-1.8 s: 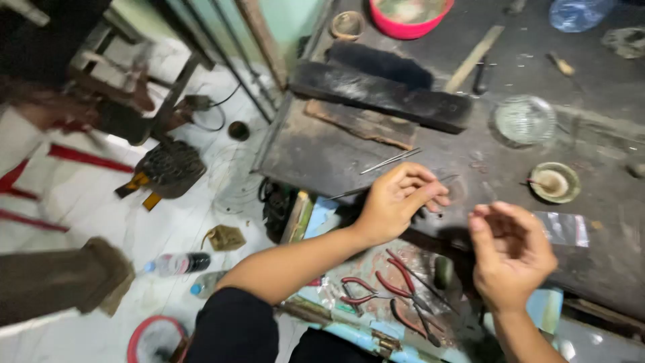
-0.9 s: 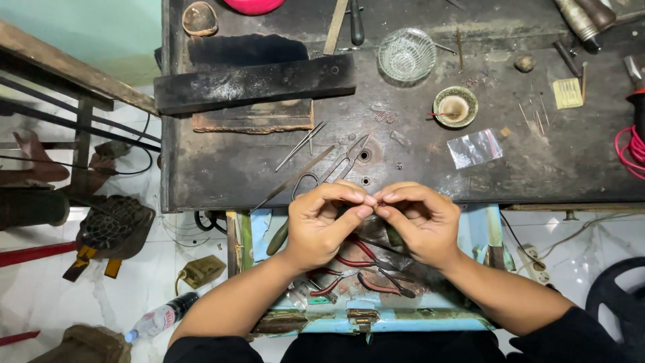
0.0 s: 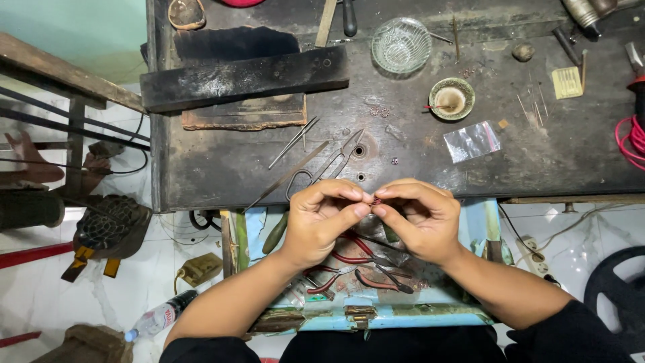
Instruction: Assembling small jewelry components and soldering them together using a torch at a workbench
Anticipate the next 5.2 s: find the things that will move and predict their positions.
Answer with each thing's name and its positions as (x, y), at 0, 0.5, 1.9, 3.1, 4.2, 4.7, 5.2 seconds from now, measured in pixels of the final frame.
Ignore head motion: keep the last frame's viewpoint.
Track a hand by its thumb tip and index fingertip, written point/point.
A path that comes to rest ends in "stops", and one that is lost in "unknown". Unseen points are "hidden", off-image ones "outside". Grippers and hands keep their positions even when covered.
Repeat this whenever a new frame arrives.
dark metal shears: (329, 164) (329, 164) (329, 164) (329, 164) (329, 164) (336, 166) (342, 181)
tiny jewelry piece with pink stones: (375, 202) (373, 202) (374, 202) (375, 204) (378, 203) (418, 175) (432, 169)
left hand: (369, 209)/(359, 198) (367, 207)/(357, 186) (366, 205)/(356, 191) (370, 209)/(358, 201) (371, 211)/(360, 194) (327, 203)/(307, 183) (331, 216)/(319, 204)
right hand: (374, 206)/(379, 198) (373, 208)/(380, 200) (373, 206)/(380, 202) (376, 207)/(378, 202) (378, 206)/(382, 203) (415, 175)/(422, 172) (433, 173)/(438, 171)

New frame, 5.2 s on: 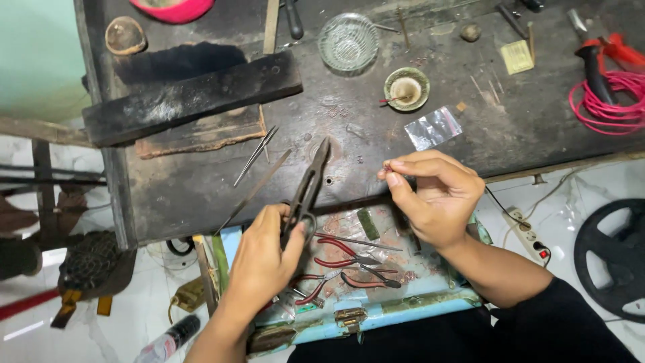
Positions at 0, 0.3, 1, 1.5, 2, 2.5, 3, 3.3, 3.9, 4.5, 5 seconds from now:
dark metal shears: (307, 190) (355, 224) (363, 227) (360, 228) (362, 225) (364, 224) (365, 225) (365, 228) (368, 234) (367, 235) (344, 228)
tiny jewelry piece with pink stones: (387, 168) (405, 159) (395, 174) (393, 175) (390, 173) (393, 176) (393, 176) (389, 179) (396, 176) (393, 176) (400, 154)
left hand: (301, 228)/(289, 216) (358, 260)/(355, 247) (363, 262)/(362, 247) (357, 258)/(359, 246) (358, 257)/(359, 245) (361, 260)/(358, 250) (363, 259)/(360, 250) (362, 261)/(359, 255) (369, 265)/(370, 260) (367, 272)/(370, 268) (352, 257)/(352, 255)
right hand: (389, 172)/(393, 169) (405, 166)/(409, 165) (397, 179)/(401, 181) (395, 180)/(400, 179) (390, 179)/(394, 173) (390, 178)/(396, 175) (393, 180)/(397, 177) (391, 180)/(395, 179) (397, 180)/(405, 181) (398, 179)/(413, 173) (403, 161)/(411, 157)

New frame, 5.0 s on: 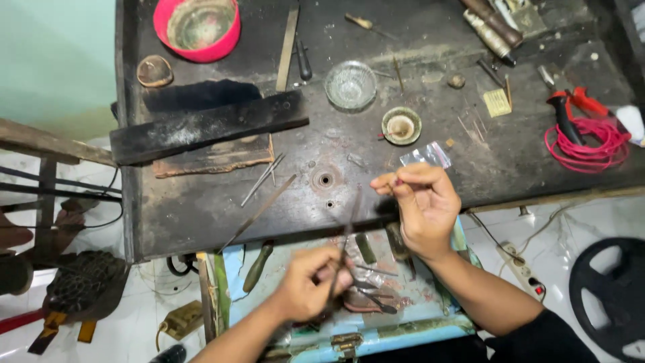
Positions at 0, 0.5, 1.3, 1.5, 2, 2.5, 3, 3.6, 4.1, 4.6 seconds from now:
dark metal shears: (344, 247) (299, 203) (289, 200) (289, 200) (289, 200) (289, 200) (289, 200) (289, 200) (289, 200) (296, 204)
tiny jewelry piece with pink stones: (396, 179) (383, 184) (350, 212) (363, 200) stops
left hand: (350, 275)/(350, 274) (297, 228)/(280, 224) (307, 230)/(308, 230) (291, 219)/(293, 219) (272, 204)/(274, 204) (330, 240)/(332, 237) (334, 245)/(333, 239) (325, 242)/(327, 243) (333, 247)/(331, 247) (296, 241)/(274, 237)
right hand: (398, 186)/(406, 182) (384, 184)/(385, 178) (350, 214)/(347, 209) (363, 200)/(360, 193) (367, 196)/(359, 188) (353, 235)/(363, 224) (345, 239)/(357, 230) (328, 244)/(326, 242) (332, 244)/(333, 245) (380, 182)/(380, 187)

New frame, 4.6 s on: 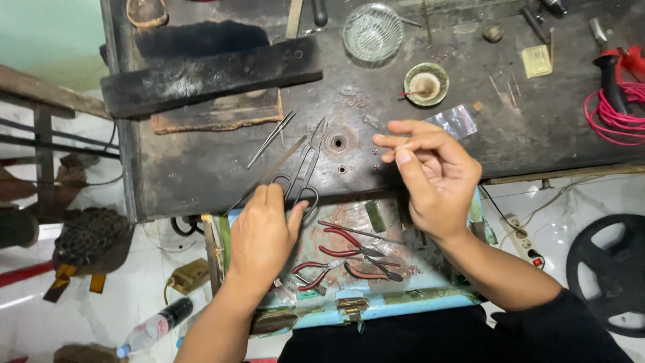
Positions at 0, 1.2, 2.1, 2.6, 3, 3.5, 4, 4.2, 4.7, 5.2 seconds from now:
dark metal shears: (304, 168) (378, 216) (279, 161) (283, 154) (317, 178) (319, 173) (317, 176) (319, 178) (329, 177) (395, 212)
short thin wire: hidden (403, 162) hidden hidden (380, 132) (545, 87) hidden hidden hidden hidden
left hand: (304, 207)/(281, 202) (380, 255)/(374, 246) (308, 193)/(311, 189) (307, 189)/(306, 185) (330, 199)/(326, 194) (330, 199)/(329, 195) (329, 199)/(327, 197) (331, 203)/(328, 199) (339, 207)/(330, 200) (374, 258)/(369, 229)
right hand: (402, 148)/(401, 152) (411, 164)/(413, 163) (378, 178)/(378, 172) (365, 174)/(367, 173) (402, 136)/(405, 130) (581, 81)/(584, 82) outside outside (515, 102)/(519, 98) (393, 222)/(391, 197)

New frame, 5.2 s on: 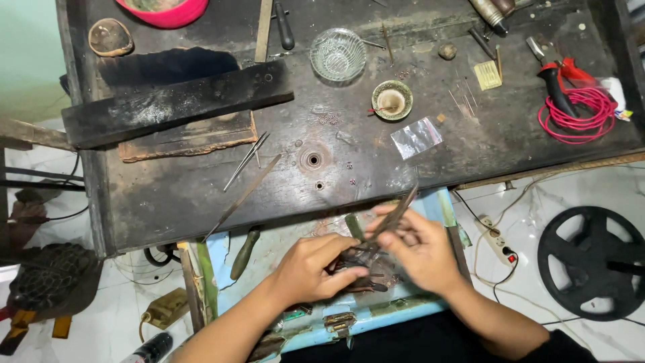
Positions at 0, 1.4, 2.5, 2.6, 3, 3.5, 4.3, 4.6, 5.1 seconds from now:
dark metal shears: (381, 228) (476, 150) stops
left hand: (365, 275)/(357, 246) (298, 209)/(308, 218) (298, 210)/(308, 212) (299, 212)/(309, 212) (300, 211)/(309, 213) (300, 209)/(308, 210) (301, 204)/(309, 209) (298, 205)/(308, 209) (301, 206)/(305, 206)
right hand: (380, 237)/(376, 213) (622, 55)/(616, 42) (556, 57)/(575, 48) (550, 63)/(571, 51) (556, 62)/(569, 53) (574, 51)/(566, 47) (366, 168)/(358, 151) (352, 166)/(347, 158) (406, 344)/(377, 357)

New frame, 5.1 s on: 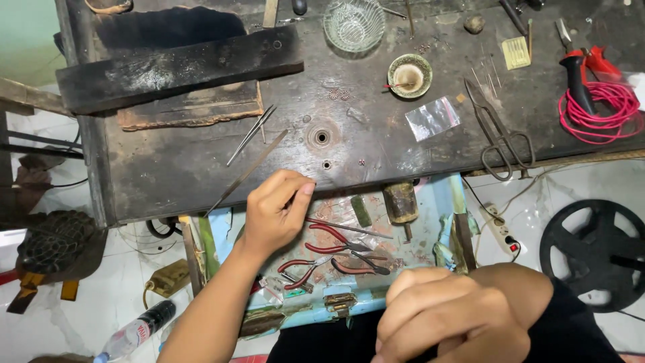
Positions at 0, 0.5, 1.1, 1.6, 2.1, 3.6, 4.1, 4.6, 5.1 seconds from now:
dark metal shears: (497, 133) (497, 133) (493, 130) (341, 201) (330, 199) (354, 199) (349, 202) (348, 201) (351, 195)
left hand: (308, 186)/(312, 186) (311, 185)/(314, 187) (316, 193)/(319, 189) (345, 240)/(353, 218) (348, 223)/(352, 211) (352, 224)/(339, 222) (352, 223)/(346, 207) (343, 218)/(344, 203) (337, 218)/(340, 207)
right hand: (422, 344)/(386, 352) (458, 129)/(462, 119) (490, 134)/(497, 124) (353, 216)/(353, 198) (359, 181)/(358, 170) (385, 173)/(389, 165) (380, 177)/(384, 169) (379, 175)/(383, 169) (389, 169)/(394, 159)

